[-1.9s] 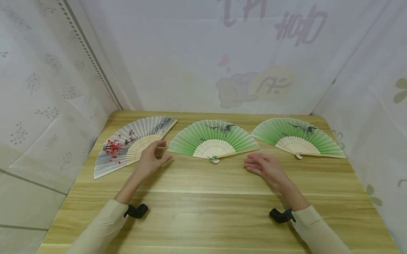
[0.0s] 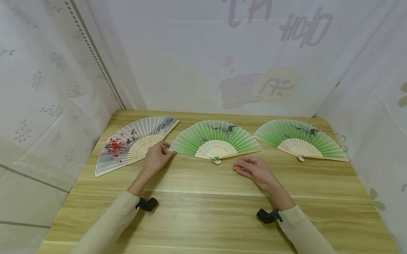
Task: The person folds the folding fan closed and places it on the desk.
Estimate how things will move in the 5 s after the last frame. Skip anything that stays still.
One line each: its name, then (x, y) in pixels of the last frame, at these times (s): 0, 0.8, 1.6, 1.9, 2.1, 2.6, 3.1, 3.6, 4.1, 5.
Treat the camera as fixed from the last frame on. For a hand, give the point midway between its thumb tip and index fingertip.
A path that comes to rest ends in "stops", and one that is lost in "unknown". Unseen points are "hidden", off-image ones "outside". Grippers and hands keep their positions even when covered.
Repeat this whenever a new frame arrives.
green folding fan with tassel: (216, 138) (216, 138) (216, 138) (215, 138) (215, 139) (216, 138) (217, 138) (217, 137) (218, 132) (221, 120)
left hand: (167, 150) (167, 149) (167, 149) (166, 149) (166, 150) (166, 150) (166, 151) (166, 150) (166, 145) (166, 133)
right hand: (234, 162) (232, 160) (228, 158) (226, 156) (224, 156) (223, 154) (225, 155) (227, 156) (227, 153) (233, 143)

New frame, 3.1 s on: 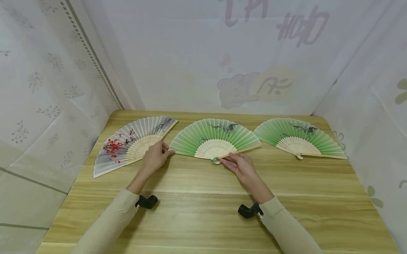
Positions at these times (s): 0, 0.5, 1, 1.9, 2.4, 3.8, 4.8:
green folding fan with tassel: (215, 138) (216, 137) (216, 131) (219, 120) (223, 114) stops
left hand: (165, 151) (165, 150) (164, 145) (164, 133) (166, 129) (171, 122) (174, 116)
right hand: (224, 154) (225, 155) (226, 152) (231, 142) (235, 140) (235, 137) (231, 137)

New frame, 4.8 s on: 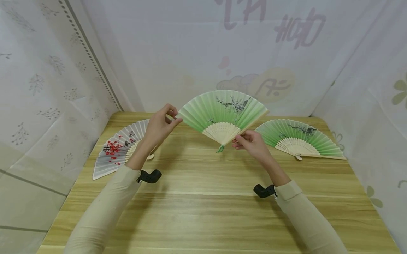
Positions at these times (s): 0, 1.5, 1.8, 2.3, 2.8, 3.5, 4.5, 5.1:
green folding fan with tassel: (223, 116) (220, 122) (220, 124) (220, 125) (221, 126) (221, 126) (221, 128) (221, 129)
left hand: (174, 117) (177, 119) (178, 120) (181, 119) (183, 119) (184, 118) (188, 118) (192, 117)
right hand: (231, 138) (227, 141) (226, 143) (226, 143) (227, 144) (226, 144) stops

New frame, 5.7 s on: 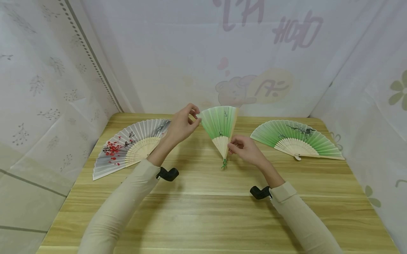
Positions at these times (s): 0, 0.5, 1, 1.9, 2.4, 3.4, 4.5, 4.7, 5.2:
left hand: (194, 117) (197, 117) (200, 117) stops

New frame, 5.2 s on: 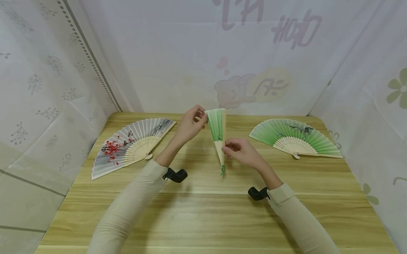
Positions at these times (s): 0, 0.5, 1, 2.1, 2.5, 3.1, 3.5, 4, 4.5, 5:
green folding fan with tassel: (219, 135) (219, 136) (218, 138) (218, 138) (218, 139) (217, 141) (219, 141) (220, 142) (221, 144) (221, 146)
left hand: (202, 116) (206, 120) (206, 122) (209, 128) (207, 127) (208, 128) (211, 137) (212, 146) (213, 149) (213, 151)

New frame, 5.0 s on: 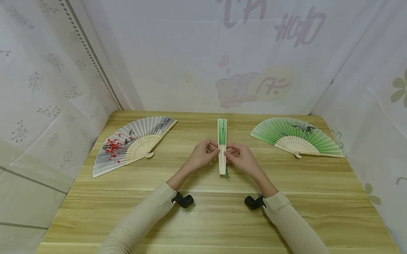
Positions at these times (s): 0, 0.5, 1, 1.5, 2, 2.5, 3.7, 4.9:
green folding fan with tassel: (223, 145) (222, 147) (221, 149) (221, 150) (220, 151) (220, 153) stops
left hand: (214, 150) (214, 153) (213, 154) (213, 155) (212, 156) (212, 157) (211, 159) (186, 154)
right hand: (219, 152) (219, 153) (218, 154) (218, 156) (218, 157) (217, 159) (216, 159) (223, 149)

